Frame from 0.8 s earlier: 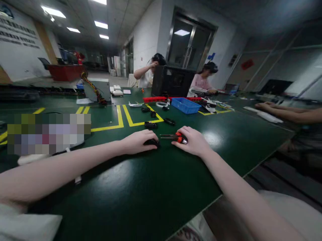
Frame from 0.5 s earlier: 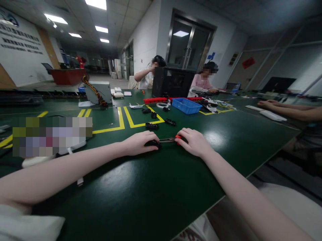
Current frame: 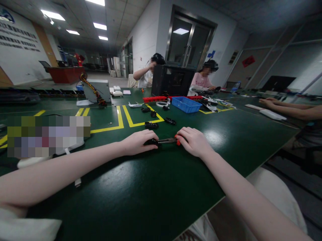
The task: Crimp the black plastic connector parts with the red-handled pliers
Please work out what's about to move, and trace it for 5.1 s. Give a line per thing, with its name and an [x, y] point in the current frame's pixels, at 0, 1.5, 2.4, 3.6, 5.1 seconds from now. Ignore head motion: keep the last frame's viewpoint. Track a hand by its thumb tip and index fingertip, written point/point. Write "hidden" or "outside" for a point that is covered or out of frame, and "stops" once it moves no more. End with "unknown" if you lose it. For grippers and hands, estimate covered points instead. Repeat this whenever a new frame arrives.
red-handled pliers: [177, 140] [171, 131] stops
black plastic connector part: [152, 142] [150, 136] [149, 136] [149, 135] [150, 138]
left hand: [157, 147]/[158, 143] [154, 140]/[154, 135] [156, 141]/[154, 133] [157, 139]/[152, 138] [156, 144]/[155, 137]
right hand: [177, 136]/[178, 138] [171, 125]/[171, 128] [170, 126]/[171, 130] [168, 128]/[170, 131] [170, 133]/[168, 131]

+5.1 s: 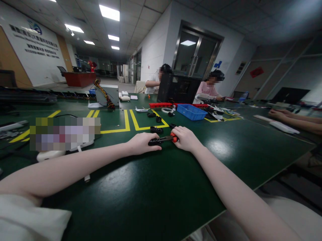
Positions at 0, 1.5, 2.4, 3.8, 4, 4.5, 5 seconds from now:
left hand: [161, 148]/[159, 141] [161, 149]/[163, 144] [161, 148]/[159, 146] [161, 149]/[162, 141] [161, 148]/[163, 134] stops

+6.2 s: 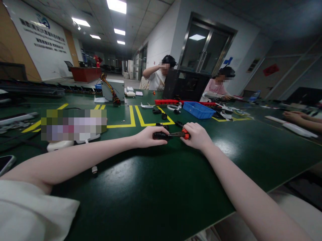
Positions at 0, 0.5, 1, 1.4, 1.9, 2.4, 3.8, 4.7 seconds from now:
red-handled pliers: [185, 134] [184, 135] [184, 134] [183, 135] [182, 136] [182, 136] [180, 136] [195, 140]
black plastic connector part: [160, 136] [160, 138] [160, 137] [160, 136] [160, 136] [160, 138] [162, 141] [167, 145]
left hand: [166, 143]/[169, 136] [166, 144]/[169, 139] [167, 143]/[168, 139] [167, 142]/[168, 137] [167, 143]/[167, 139] [167, 145]/[167, 140] [167, 146]/[166, 142] [170, 149]/[174, 146]
right hand: [181, 136]/[184, 134] [181, 137]/[184, 135] [182, 136]/[184, 134] [181, 138]/[184, 137] [179, 138]/[182, 137] [179, 139]/[182, 138] [181, 135]/[178, 132] [186, 143]/[195, 144]

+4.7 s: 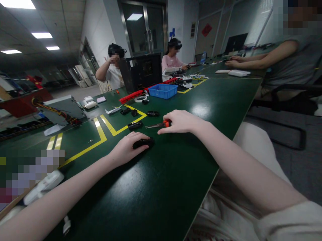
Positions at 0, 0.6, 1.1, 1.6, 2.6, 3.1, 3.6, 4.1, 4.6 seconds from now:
red-handled pliers: [166, 124] [174, 127] [160, 121] [163, 120] [163, 121] [166, 121] stops
black plastic connector part: [143, 143] [153, 137] [146, 130] [147, 132] [145, 130] [145, 130] [146, 131] [149, 133] [150, 134]
left hand: [147, 146]/[151, 140] [160, 140]/[160, 136] [152, 131]/[152, 128] [154, 133]/[155, 129] [153, 131]/[153, 126] [152, 131]/[154, 122] [153, 132]/[154, 124] [155, 135]/[155, 124] [156, 136]/[156, 127]
right hand: [159, 132]/[169, 127] [167, 131]/[175, 128] [157, 119]/[162, 120] [161, 116]/[166, 118] [161, 118]/[167, 119] [163, 125]/[167, 121] stops

